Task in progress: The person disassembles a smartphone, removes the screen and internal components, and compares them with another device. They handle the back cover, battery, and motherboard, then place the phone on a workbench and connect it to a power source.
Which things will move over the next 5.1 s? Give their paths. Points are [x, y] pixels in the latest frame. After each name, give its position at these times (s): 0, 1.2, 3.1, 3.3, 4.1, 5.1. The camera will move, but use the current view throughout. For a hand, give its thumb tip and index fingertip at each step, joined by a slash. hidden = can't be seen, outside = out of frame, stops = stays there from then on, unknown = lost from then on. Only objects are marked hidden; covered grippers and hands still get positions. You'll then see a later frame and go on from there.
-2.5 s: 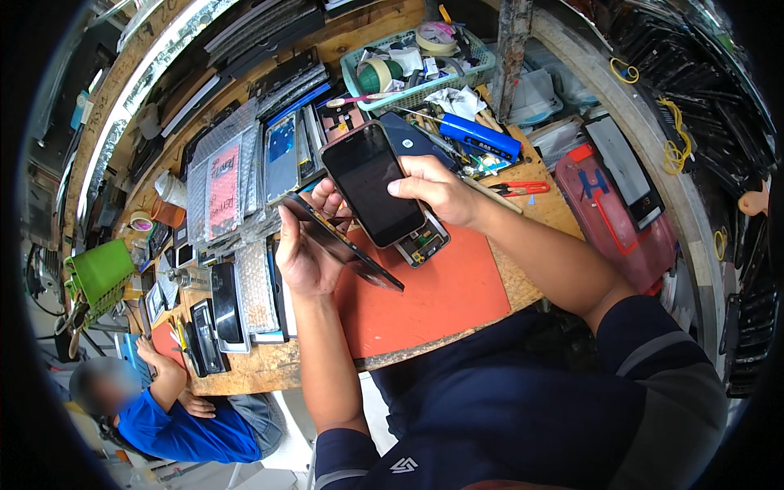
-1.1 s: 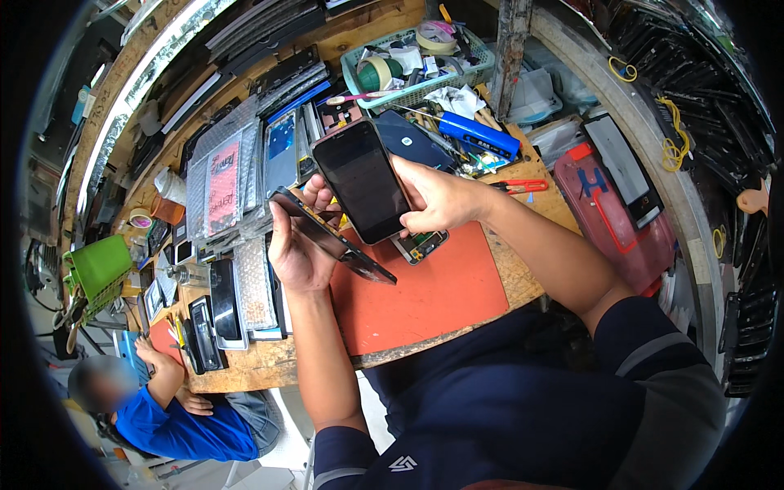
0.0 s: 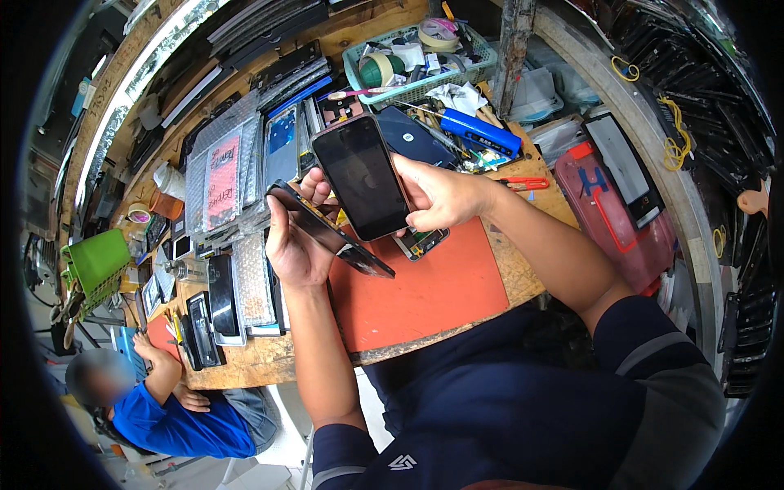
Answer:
backless smartphone with cracked screen: [331, 232] [332, 234] [310, 267] [347, 304] [383, 325] [386, 322]
left hand: [266, 200]/[294, 180] [269, 201]/[298, 180] [244, 246]/[262, 232] [289, 289]/[301, 273] [335, 314]/[343, 278] [372, 322]/[362, 319]
right hand: [410, 228]/[360, 179] [397, 224]/[362, 154] unknown

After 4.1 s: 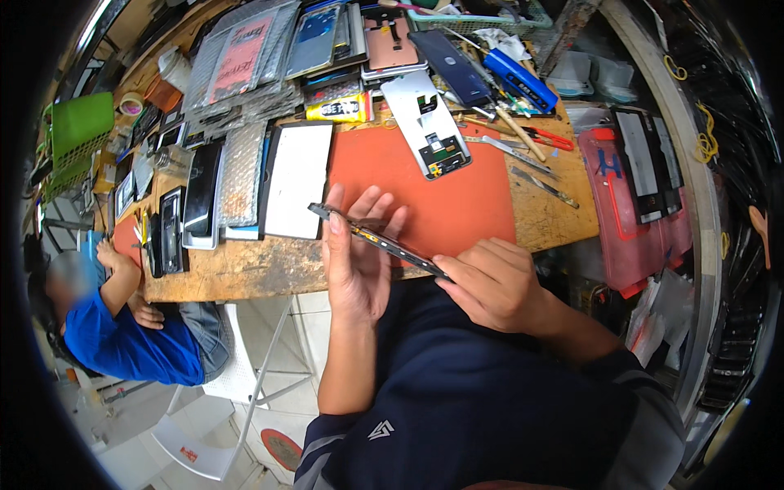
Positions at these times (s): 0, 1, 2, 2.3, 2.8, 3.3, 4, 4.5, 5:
backless smartphone with cracked screen: [382, 243] [391, 236] [450, 211] [461, 210] [454, 216] [457, 228] [425, 177] [459, 170] [455, 194]
left hand: [331, 219]/[345, 185] [374, 234]/[366, 227] [401, 194]/[418, 179] [414, 192]/[444, 176] [409, 206]/[433, 190] [421, 226]/[448, 212] [346, 165]/[299, 127] [393, 253]/[386, 232] [437, 236]/[429, 227]
right hand: [446, 286]/[444, 263] [442, 250]/[426, 225] [457, 206]/[454, 204] [465, 201]/[463, 206] [467, 215]/[466, 213] [476, 232]/[476, 230] [490, 168]/[424, 187] [505, 151]/[437, 149] [500, 183]/[445, 183]

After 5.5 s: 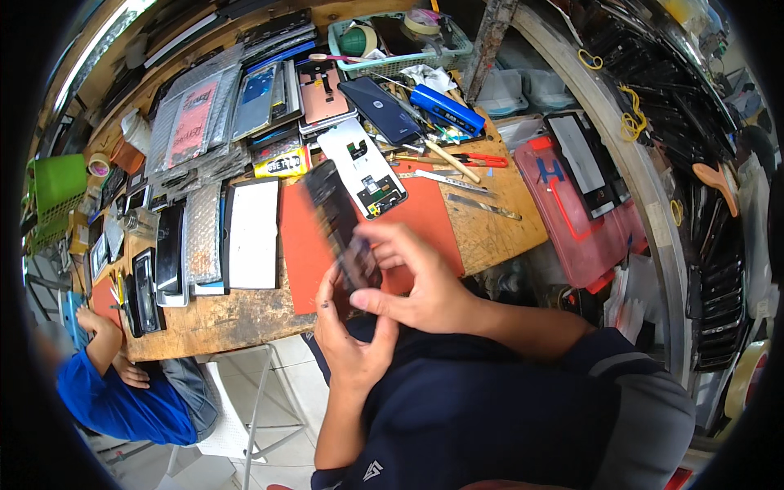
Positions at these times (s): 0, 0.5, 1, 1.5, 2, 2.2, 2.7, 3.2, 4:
backless smartphone with cracked screen: [342, 229] [188, 317] [201, 316] [249, 305] [323, 298] [340, 295] stops
silver-backed display panel with flex cable: [363, 168] [363, 168] [336, 196] [267, 223] [380, 237] stops
left hand: [379, 301]/[349, 275] [206, 329]/[202, 317] [212, 334]/[205, 321] [283, 334]/[274, 318] [355, 336]/[316, 307] [377, 333]/[307, 306] [328, 312]/[312, 282] [309, 308]/[305, 279] [311, 314]/[299, 283]
right hand: [361, 295]/[363, 232] [379, 225]/[400, 194] [369, 234]/[377, 188] [297, 249]/[287, 214] [412, 280]/[393, 235] [406, 285]/[387, 236] [411, 242]/[380, 230] [398, 215]/[372, 226] [398, 212]/[369, 225]

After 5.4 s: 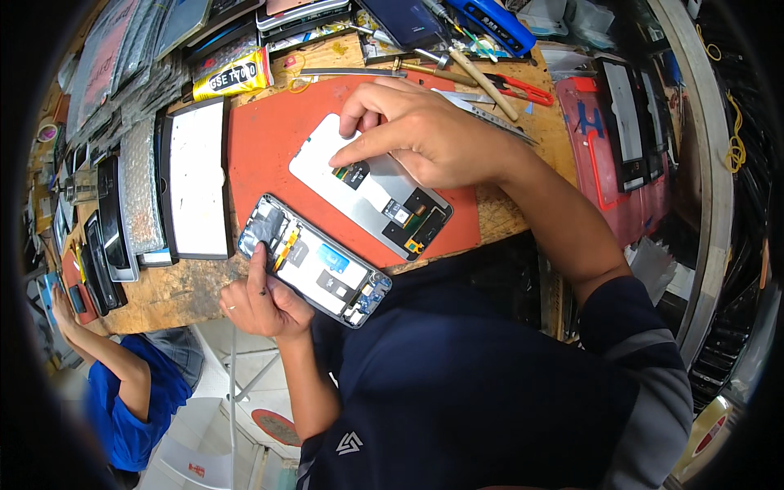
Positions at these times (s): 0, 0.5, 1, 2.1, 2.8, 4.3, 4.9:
left hand: [272, 283]/[254, 243] [279, 281]/[259, 242] [275, 282]/[256, 243] [247, 294]/[238, 282] outside [334, 367]/[336, 332] [336, 342]/[354, 315]
right hand: [392, 146]/[342, 162] [399, 139]/[344, 157] [396, 142]/[340, 152] [411, 34]/[397, 28] [412, 65]/[405, 55] [503, 202]/[495, 195] [464, 208]/[459, 196]

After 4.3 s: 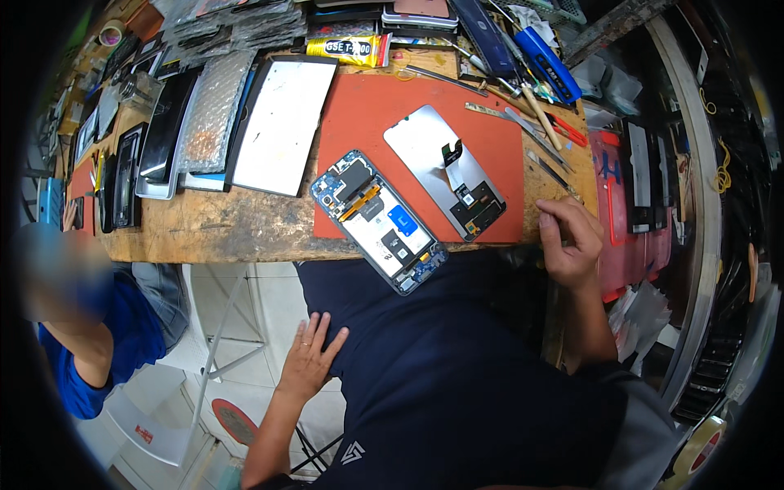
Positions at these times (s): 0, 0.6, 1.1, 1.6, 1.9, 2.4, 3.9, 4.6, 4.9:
black Xiaomi phone showing Mi logo: [483, 34] [483, 34] [483, 34] [483, 34] [470, 16] outside outside outside outside
left hand: [330, 363]/[344, 326] [337, 339]/[362, 316] [340, 337]/[359, 317] [332, 341]/[357, 309] [332, 337]/[355, 301] [353, 96]/[356, 70] unknown
right hand: [544, 211]/[539, 202] [507, 215]/[507, 202] [506, 218]/[507, 205] [501, 91]/[515, 77] [451, 39]/[478, 27] [464, 31]/outside outside outside outside

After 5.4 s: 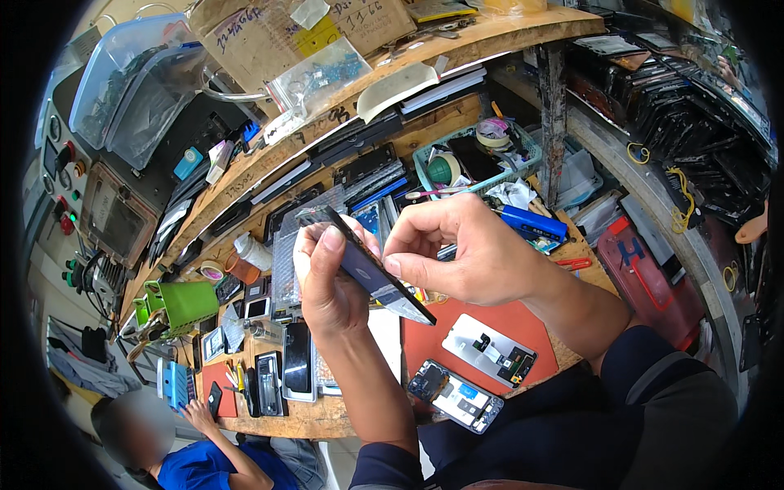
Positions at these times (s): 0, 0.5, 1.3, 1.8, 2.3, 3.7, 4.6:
black Xiaomi phone showing Mi logo: [374, 266] [357, 239] [412, 169] [469, 136] [499, 144] [413, 184] [381, 199]
left hand: [324, 233]/[341, 230] [300, 213]/[313, 198] [284, 235]/[290, 234] [425, 242]/[417, 241] [444, 246]/[433, 238] [296, 244]/[321, 258] [353, 227]/[350, 219]
right hand: [390, 271]/[393, 268] [383, 225]/[348, 229] [470, 129]/[376, 152] [530, 112]/[432, 96] [564, 135]/[473, 101] [476, 156]/[385, 179] [394, 251]/[405, 139]

